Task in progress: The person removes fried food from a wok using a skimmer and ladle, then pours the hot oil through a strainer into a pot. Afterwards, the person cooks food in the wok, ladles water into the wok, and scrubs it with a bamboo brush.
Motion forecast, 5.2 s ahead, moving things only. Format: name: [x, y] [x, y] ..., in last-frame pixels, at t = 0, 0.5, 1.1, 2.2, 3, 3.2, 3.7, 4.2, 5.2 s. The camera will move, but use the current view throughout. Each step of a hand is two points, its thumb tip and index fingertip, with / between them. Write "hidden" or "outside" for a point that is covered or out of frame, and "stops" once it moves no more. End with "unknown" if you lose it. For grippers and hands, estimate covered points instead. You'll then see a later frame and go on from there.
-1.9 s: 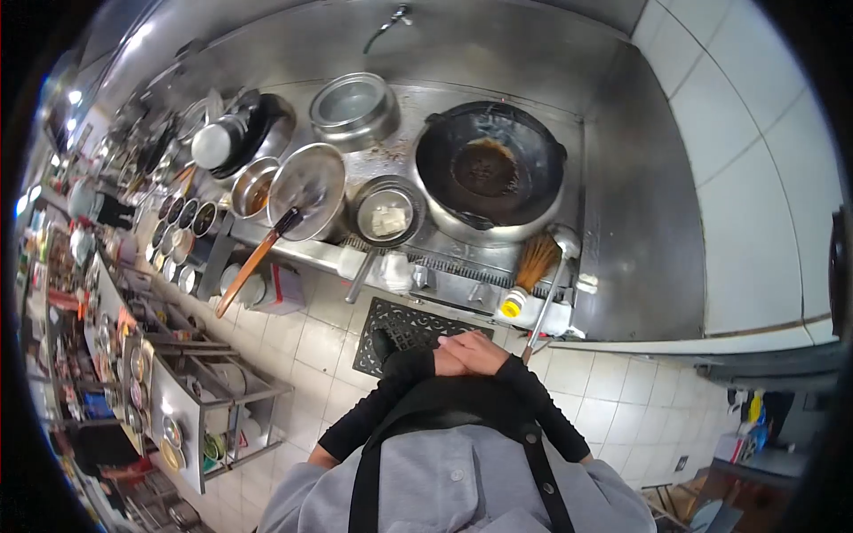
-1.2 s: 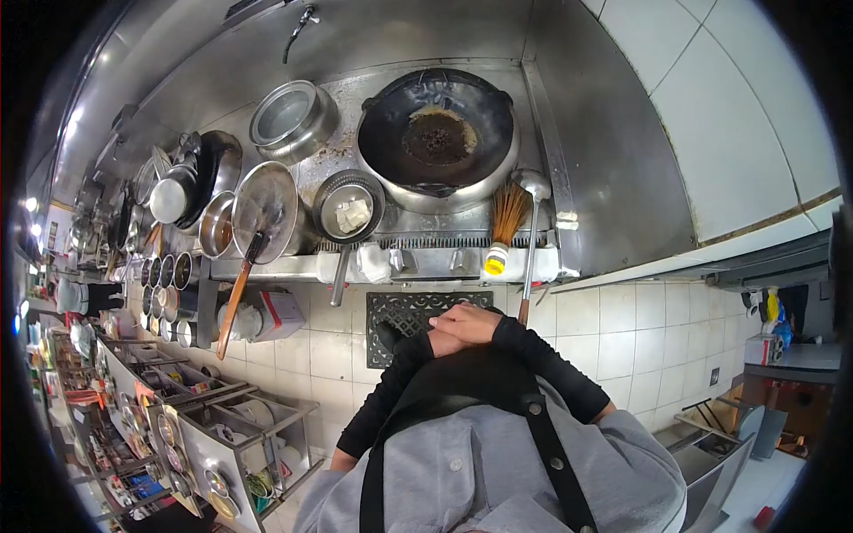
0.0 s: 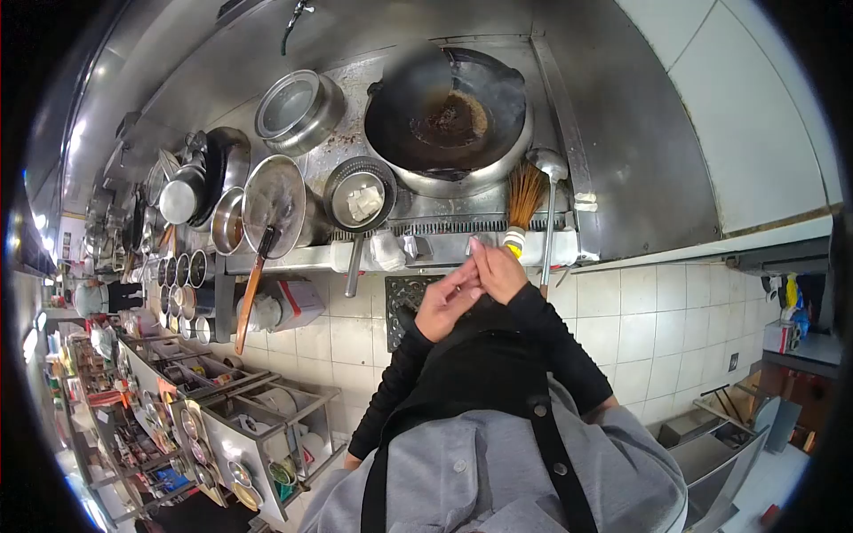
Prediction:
white cloth: [386, 249] [386, 249] [384, 243] [443, 275] [456, 301] [452, 303] [409, 311] [393, 299] [452, 178]
long metal ladle: [550, 220] [550, 220] [550, 220] [550, 220] [550, 220] [550, 220] [550, 220] [550, 220] [565, 105]
left hand: [476, 294]/[478, 261] [460, 280]/[468, 273] [391, 243]/[374, 244] [425, 268]/[434, 254] [440, 303]/[441, 286] [441, 303]/[438, 290] [420, 300]/[430, 301] [395, 288]/[408, 288] [445, 161]/[450, 165]
right hand: [476, 247]/[477, 259] [480, 283]/[483, 283] [484, 278]/[486, 273] [442, 290]/[453, 283] [481, 293]/[476, 282] [475, 298]/[473, 291] [440, 311]/[423, 295] [542, 299]/[549, 288] [561, 174]/[566, 176]

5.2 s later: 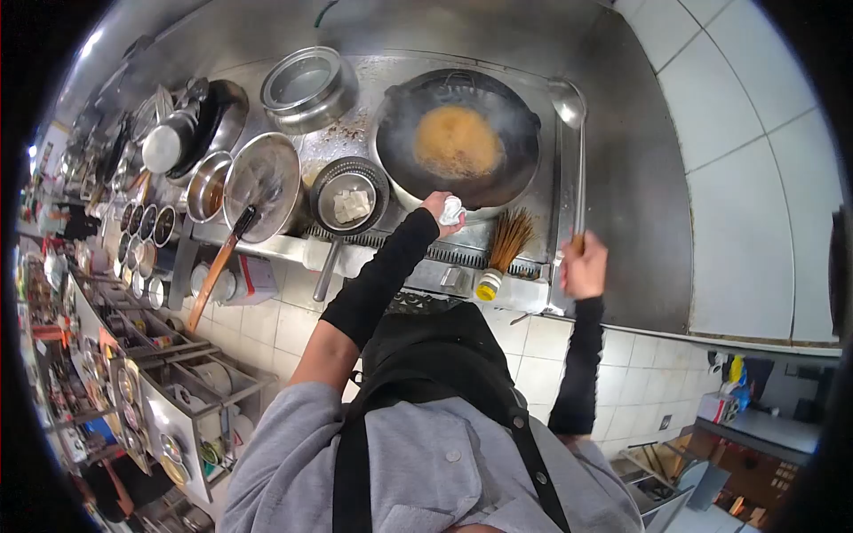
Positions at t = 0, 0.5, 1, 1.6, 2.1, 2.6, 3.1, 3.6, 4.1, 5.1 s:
black wok: [457, 139] [456, 145] [454, 150] [445, 161] [421, 161] [408, 155] [442, 146] [456, 134] stops
white cloth: [452, 211] [443, 220] [438, 232] [431, 249] [407, 260] [397, 263] [426, 234] [421, 201] [233, 263] [187, 259]
long metal ladle: [581, 173] [495, 77] [494, 83] [460, 78] [413, 70] [360, 56] [399, 48] [308, 63] [278, 89] [270, 91]
left hand: [449, 192]/[454, 198] [441, 201]/[443, 208] [436, 214]/[440, 220] [425, 231]/[432, 238] [402, 241]/[417, 249] [390, 246]/[425, 250] [423, 213]/[429, 223] [419, 184]/[428, 197] [234, 259]/[244, 265] [186, 261]/[198, 257]
right hand: [564, 245]/[567, 248] [529, 111]/[537, 114] [533, 108]/[539, 108] [510, 91]/[510, 90] [460, 68]/[460, 66] [380, 47]/[375, 40] [426, 37]/[430, 31] [322, 80]/[325, 84] [283, 97]/[290, 98] [273, 87]/[272, 95]

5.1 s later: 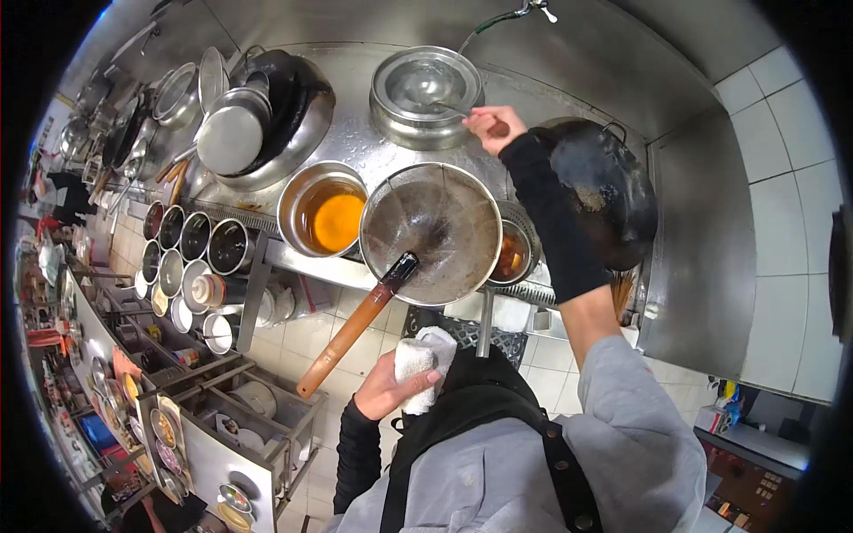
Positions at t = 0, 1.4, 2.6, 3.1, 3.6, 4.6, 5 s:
black wok: [593, 193] [593, 193] [593, 193] [593, 193] [593, 193] [609, 208] [604, 216]
white cloth: [422, 368] [610, 390] [580, 342] [592, 333] [572, 349] [598, 281] [579, 276]
long metal ladle: [460, 112] [648, 323] stops
bamboo wok brush: [620, 296] [620, 296] [588, 200] [587, 197] [592, 190] [695, 246] [645, 275]
left hand: [438, 377]/[437, 362] [620, 392]/[611, 381] [590, 336]/[579, 333] [602, 330]/[593, 325] [583, 347]/[574, 343] [602, 268]/[603, 272] [589, 273]/[571, 277]
right hand: [475, 112]/[467, 120] [618, 369]/[623, 366] [605, 223]/[610, 215] [605, 219]/[610, 217] [607, 209]/[610, 207] [694, 284]/[703, 272] [664, 295]/[659, 287]

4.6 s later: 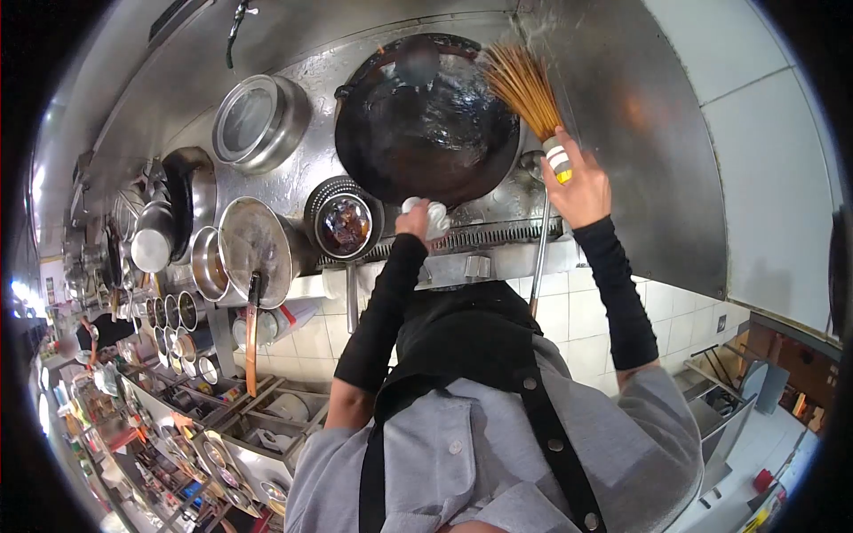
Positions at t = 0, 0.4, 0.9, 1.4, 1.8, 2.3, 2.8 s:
black wok: [426, 121] [411, 138] [449, 115] [433, 125] [422, 121] [417, 116] [417, 116]
white cloth: [426, 216] [382, 226] [388, 208] [373, 217] [421, 209] [390, 271] [382, 279]
bamboo wok brush: [536, 107] [457, 189] [454, 188] [434, 194] [523, 39] [430, 105] [401, 150]
left hand: [424, 200]/[432, 202] [388, 219]/[380, 230] [405, 211]/[379, 211] [387, 215]/[372, 214] [412, 195]/[416, 210] [396, 269]/[380, 266] [397, 295]/[364, 282]
right hand: [546, 165]/[556, 139] [485, 206]/[488, 194] [491, 211]/[488, 207] [458, 222]/[462, 202] [511, 81]/[533, 63] [439, 136]/[445, 115] [433, 146]/[439, 136]

